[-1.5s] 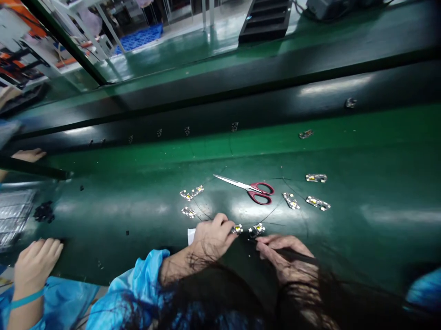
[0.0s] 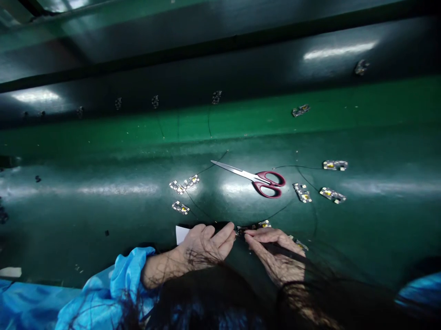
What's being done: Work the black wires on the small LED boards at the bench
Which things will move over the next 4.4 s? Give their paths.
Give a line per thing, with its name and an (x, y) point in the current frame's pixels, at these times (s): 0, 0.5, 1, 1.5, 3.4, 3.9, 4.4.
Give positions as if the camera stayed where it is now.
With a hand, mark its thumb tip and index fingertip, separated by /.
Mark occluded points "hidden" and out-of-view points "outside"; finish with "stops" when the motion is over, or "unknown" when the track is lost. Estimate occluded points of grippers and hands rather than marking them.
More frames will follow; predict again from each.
left hand: (222, 242)/(234, 237) (225, 242)/(233, 237) (222, 241)/(234, 238) (225, 241)/(235, 235) (230, 239)/(234, 236) (228, 240)/(233, 238) (233, 241)/(234, 234)

